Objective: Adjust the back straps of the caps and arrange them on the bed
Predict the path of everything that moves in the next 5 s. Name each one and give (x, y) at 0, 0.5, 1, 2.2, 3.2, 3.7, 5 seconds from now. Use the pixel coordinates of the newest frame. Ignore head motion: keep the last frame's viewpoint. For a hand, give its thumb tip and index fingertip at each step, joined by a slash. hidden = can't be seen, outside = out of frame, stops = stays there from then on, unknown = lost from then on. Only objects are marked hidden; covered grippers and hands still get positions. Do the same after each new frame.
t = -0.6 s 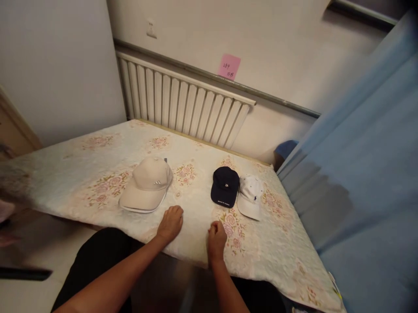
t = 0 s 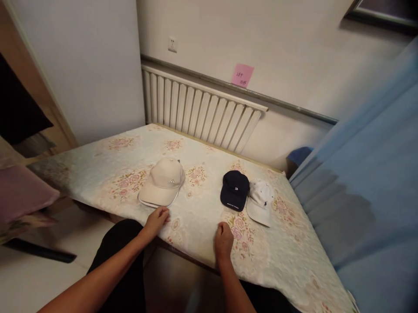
beige baseball cap: (163, 181) (163, 181) (164, 178) (194, 182) (201, 208) stops
left hand: (169, 211)/(169, 213) (157, 205)/(158, 207) (156, 197)/(157, 200) (188, 203)/(190, 206) (198, 233)/(199, 245) (184, 223)/(180, 227) (181, 220)/(182, 217)

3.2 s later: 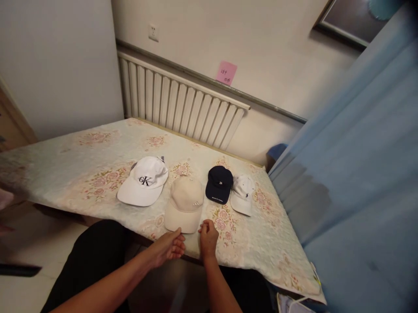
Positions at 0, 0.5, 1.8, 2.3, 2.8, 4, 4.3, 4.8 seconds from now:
left hand: (183, 228)/(183, 239) (168, 220)/(164, 224) (166, 217)/(166, 214) (165, 214)/(166, 211) (170, 193)/(170, 196) (178, 193)/(183, 192) stops

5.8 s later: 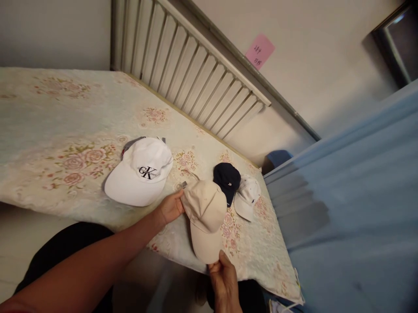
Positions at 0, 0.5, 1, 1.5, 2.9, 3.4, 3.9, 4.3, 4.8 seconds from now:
beige baseball cap: (206, 215) (213, 216) (217, 220) (215, 219) (207, 221) (212, 214) (211, 214) (204, 197) (195, 194)
left hand: (185, 191)/(190, 188) (190, 196)/(191, 195) (197, 208)/(198, 206) (198, 206)/(198, 207) (196, 207)/(196, 206) (192, 195)/(191, 193) (189, 190)/(188, 187) (185, 180)/(185, 174) (191, 186)/(190, 182)
right hand: (220, 250)/(221, 246) (232, 242)/(232, 239) (240, 235)/(239, 234) (237, 239)/(237, 238) (198, 191)/(196, 191) (208, 177)/(202, 179) (215, 162)/(209, 164) (215, 143)/(209, 142) (213, 175)/(205, 171)

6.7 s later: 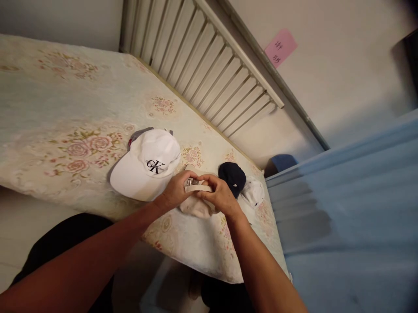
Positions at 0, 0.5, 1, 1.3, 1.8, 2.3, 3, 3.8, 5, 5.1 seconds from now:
right hand: (198, 194)/(197, 181) (210, 181)/(211, 184) (212, 181)/(213, 185) (211, 184)/(213, 189) (211, 186)/(213, 191) (211, 188)/(213, 192) (209, 189)/(211, 194) (209, 189)/(211, 194) (207, 191)/(208, 195) (206, 191)/(207, 194)

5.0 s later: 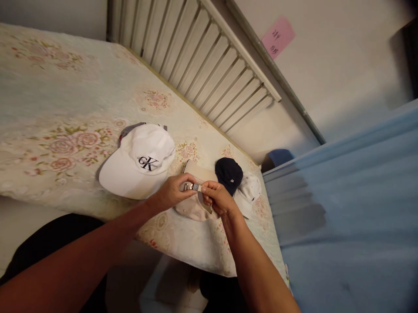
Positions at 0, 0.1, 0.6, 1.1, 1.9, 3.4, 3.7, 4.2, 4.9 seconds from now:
left hand: (195, 190)/(195, 185) (195, 190)/(195, 185) (194, 190)/(196, 185) (194, 189)/(196, 185) (196, 191)/(196, 185) (190, 185)/(187, 190) (188, 187)/(183, 191) (190, 188)/(184, 192) (192, 188)/(188, 192)

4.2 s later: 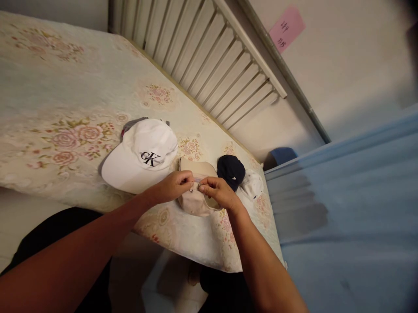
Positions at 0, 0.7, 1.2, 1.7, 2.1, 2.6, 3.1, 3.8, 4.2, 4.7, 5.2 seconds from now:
beige baseball cap: (197, 189) (197, 189) (197, 189) (197, 188) (197, 187) (197, 187) (196, 187) (215, 196) (257, 219) (290, 238) (262, 226)
left hand: (192, 184)/(186, 188) (195, 184)/(190, 188) (192, 182)/(193, 183) (194, 192)/(195, 184) (194, 192)/(195, 185) (195, 192)/(194, 188) (198, 190)/(196, 187) (216, 217)/(218, 211) (261, 230)/(263, 210) (304, 260)/(296, 227) (260, 268)/(252, 269)
right hand: (199, 188)/(199, 189) (200, 187)/(201, 189) (200, 188)/(200, 188) (201, 189)/(197, 185) (202, 194)/(194, 193) (200, 190)/(199, 192) (207, 190)/(204, 186) (191, 268)/(188, 271) (213, 278)/(211, 249) (287, 258)/(273, 229) (286, 238)/(276, 228)

